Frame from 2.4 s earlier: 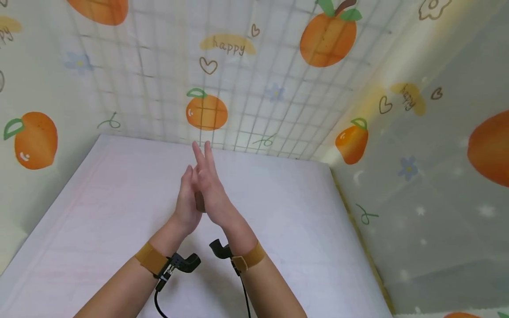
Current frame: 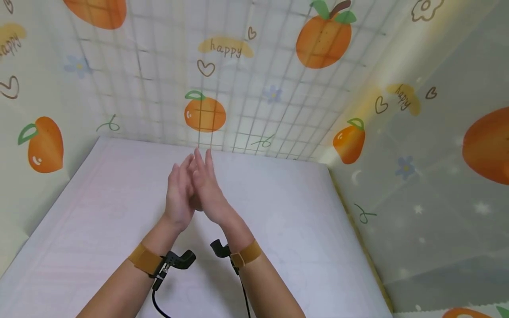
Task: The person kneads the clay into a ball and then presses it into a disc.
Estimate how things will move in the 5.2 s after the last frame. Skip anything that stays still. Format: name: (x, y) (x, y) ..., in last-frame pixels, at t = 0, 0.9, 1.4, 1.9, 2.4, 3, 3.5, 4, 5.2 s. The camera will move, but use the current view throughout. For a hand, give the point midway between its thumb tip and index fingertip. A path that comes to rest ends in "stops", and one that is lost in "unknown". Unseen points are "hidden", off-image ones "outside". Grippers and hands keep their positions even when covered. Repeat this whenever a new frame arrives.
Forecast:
brown clay ball: (197, 203) (199, 198) (194, 198) (198, 201) (200, 204) (200, 199) (208, 191) (208, 201) hidden
left hand: (205, 158) (208, 155) (210, 157) (210, 156) (215, 165) (213, 153) (218, 155) (221, 159) (221, 160)
right hand: (214, 158) (218, 155) (211, 157) (220, 165) (216, 161) (218, 160) (226, 149) (225, 159) (214, 152)

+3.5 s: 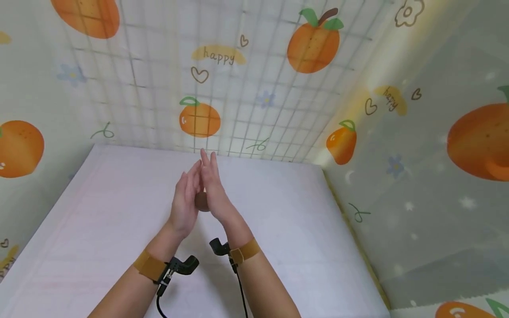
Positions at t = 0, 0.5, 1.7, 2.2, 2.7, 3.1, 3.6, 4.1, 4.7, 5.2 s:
brown clay ball: (202, 201) (202, 212) hidden (195, 209) (202, 210) (207, 211) (205, 220) (211, 216) (214, 221) (207, 225)
left hand: (212, 165) (215, 169) (215, 169) (204, 162) (219, 173) (210, 169) (221, 178) (219, 176) (226, 185) (214, 177)
right hand: (220, 159) (219, 170) (208, 163) (210, 170) (205, 169) (222, 171) (218, 176) (229, 174) (228, 167) (226, 185)

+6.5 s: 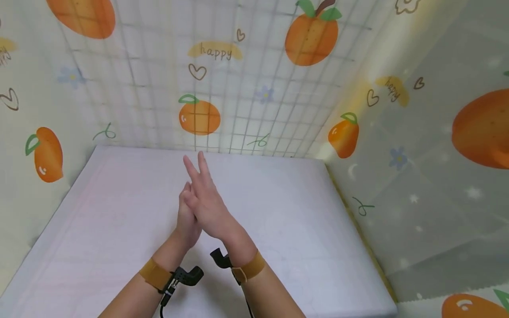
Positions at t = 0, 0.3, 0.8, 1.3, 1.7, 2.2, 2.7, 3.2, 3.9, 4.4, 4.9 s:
brown clay ball: (202, 210) (202, 209) (191, 218) (200, 209) (192, 217) (199, 208) (194, 215) (203, 209) (203, 217) (201, 211) (199, 211)
left hand: (217, 183) (212, 171) (206, 165) (208, 167) (206, 163) (207, 165) (207, 161) (213, 172) (221, 178) (208, 167) (217, 176)
right hand: (204, 171) (212, 160) (202, 175) (214, 164) (205, 174) (213, 159) (210, 172) (218, 160) (213, 165) (217, 170) (210, 168)

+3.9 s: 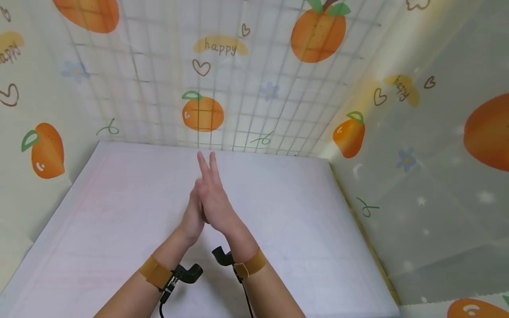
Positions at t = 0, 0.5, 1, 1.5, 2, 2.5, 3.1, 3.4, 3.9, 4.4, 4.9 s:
brown clay ball: (205, 216) (203, 210) (202, 210) (200, 210) (202, 214) (198, 210) stops
left hand: (224, 176) (211, 166) (220, 174) (210, 164) (220, 174) (208, 161) (216, 171) (207, 163) (218, 169) (208, 161) (219, 169)

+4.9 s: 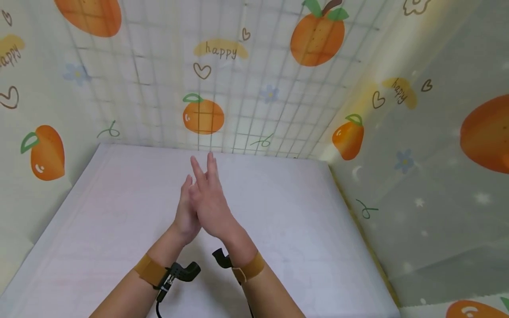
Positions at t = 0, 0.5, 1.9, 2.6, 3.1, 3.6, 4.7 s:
brown clay ball: (202, 211) (204, 209) hidden (199, 219) (206, 217) (196, 221) hidden
right hand: (210, 170) (221, 166) (214, 174) (216, 176) (220, 168) (213, 179) (207, 174)

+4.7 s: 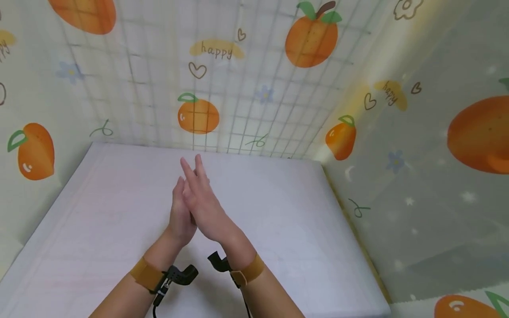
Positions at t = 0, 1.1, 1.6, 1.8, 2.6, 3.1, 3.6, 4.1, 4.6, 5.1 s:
brown clay ball: hidden (199, 215) (190, 221) (191, 221) (193, 221) (200, 211) (198, 219) (200, 215) (195, 219) (195, 216)
left hand: (212, 172) (215, 174) (204, 166) unknown
right hand: (203, 172) (210, 166) (203, 177) (201, 172) (206, 177) (213, 164) (212, 174) (215, 169) (207, 171) (214, 173)

